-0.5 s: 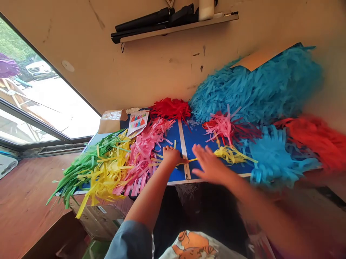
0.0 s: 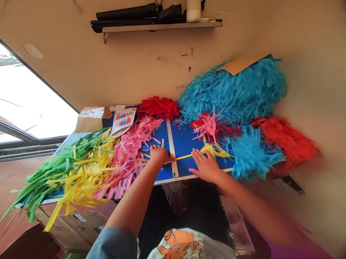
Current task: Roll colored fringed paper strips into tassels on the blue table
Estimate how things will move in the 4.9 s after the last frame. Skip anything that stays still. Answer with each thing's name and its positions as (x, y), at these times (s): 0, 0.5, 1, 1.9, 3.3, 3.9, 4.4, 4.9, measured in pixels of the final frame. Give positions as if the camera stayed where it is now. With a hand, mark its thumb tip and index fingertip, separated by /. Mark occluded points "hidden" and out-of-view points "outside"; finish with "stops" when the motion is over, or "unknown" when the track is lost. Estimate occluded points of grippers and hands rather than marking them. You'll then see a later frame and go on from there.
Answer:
yellow fringed paper strip: (185, 157) (180, 160) (182, 161) (193, 167) (192, 187) (192, 201) (194, 200) (196, 194)
left hand: (177, 158)/(165, 154) (176, 161)/(165, 154) (176, 163)/(165, 155) (187, 170)/(189, 169) (194, 190)/(194, 178) (189, 190)/(193, 177) (191, 191)/(195, 180) (193, 190)/(195, 185)
right hand: (188, 169)/(190, 153) (186, 158)/(183, 157) (188, 157)/(186, 158) (194, 166)/(193, 168) (195, 191)/(195, 189) (195, 189)/(192, 188) (196, 190)/(195, 187) (200, 191)/(197, 191)

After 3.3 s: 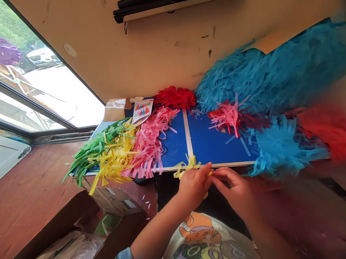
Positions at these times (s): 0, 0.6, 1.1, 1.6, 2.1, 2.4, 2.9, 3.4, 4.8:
yellow fringed paper strip: (210, 173) (210, 187) (211, 185) (213, 181) (214, 181) (214, 184) (220, 202) (213, 202) (188, 177)
left hand: (212, 176)/(212, 165) (207, 177)/(211, 164) (208, 178)/(212, 168) (211, 177)/(212, 173) (207, 181)/(208, 181) (206, 182)/(210, 180) (214, 186)/(220, 182) (212, 184)/(218, 180) (190, 164)/(192, 166)
right hand: (214, 177)/(213, 175) (213, 176)/(210, 175) (215, 177)/(212, 174) (218, 178)/(215, 178) (223, 184)/(220, 184) (228, 188)/(221, 188) (218, 188)/(214, 194) (217, 188)/(216, 195) (202, 122)/(202, 120)

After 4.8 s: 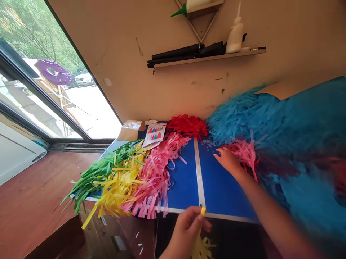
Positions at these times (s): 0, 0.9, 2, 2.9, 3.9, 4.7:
yellow fringed paper strip: (202, 234) outside outside outside (212, 238) (210, 229)
left hand: (205, 214)/(206, 216) (183, 217)/(186, 217) (199, 221)/(201, 220) (207, 226)/(208, 228) (210, 233)/(214, 238) (208, 231)/(209, 229)
right hand: (217, 156)/(217, 154) (213, 153)/(208, 147) (205, 211)/(207, 203) (209, 221)/(210, 215) (212, 225)/(211, 232) (210, 225)/(210, 232)

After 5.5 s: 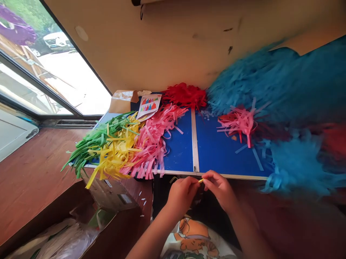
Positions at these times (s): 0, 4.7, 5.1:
left hand: (197, 183)/(198, 184) (109, 137)/(106, 135) (94, 144)/(91, 136)

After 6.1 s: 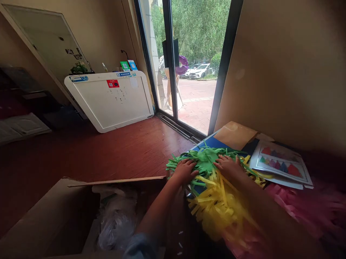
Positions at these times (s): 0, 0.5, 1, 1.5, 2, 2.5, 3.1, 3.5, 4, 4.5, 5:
light green fringed paper strip: hidden hidden hidden hidden (205, 160) (201, 159) (202, 156) (203, 151) (224, 129) outside hidden
left hand: (198, 172)/(197, 163) (198, 171)/(197, 163) (198, 172)/(196, 163) (197, 171)/(197, 163) (200, 153)/(204, 150) (184, 157)/(180, 149) (213, 175)/(218, 176) (224, 169)/(225, 160) (193, 150)/(192, 149) (195, 149)/(199, 146) unknown
right hand: (216, 162)/(215, 162) (205, 166)/(204, 165) (208, 166)/(204, 166) (210, 159)/(209, 160) (207, 153)/(205, 154) (207, 167)/(204, 163) (209, 154)/(207, 155) (210, 143)/(213, 147) (239, 121)/(243, 126) unknown

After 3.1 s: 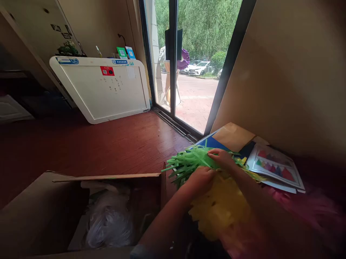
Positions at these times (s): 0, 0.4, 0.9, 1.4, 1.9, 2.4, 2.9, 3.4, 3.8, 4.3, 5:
light green fringed paper strip: (201, 156) (204, 151) (228, 131) outside hidden outside outside outside outside outside outside
left hand: (213, 177)/(217, 177) (224, 171)/(225, 162) (192, 149)/(191, 148) (196, 149)/(200, 147) unknown
right hand: (208, 154)/(206, 155) (212, 144)/(214, 148) (244, 124)/(247, 129) unknown

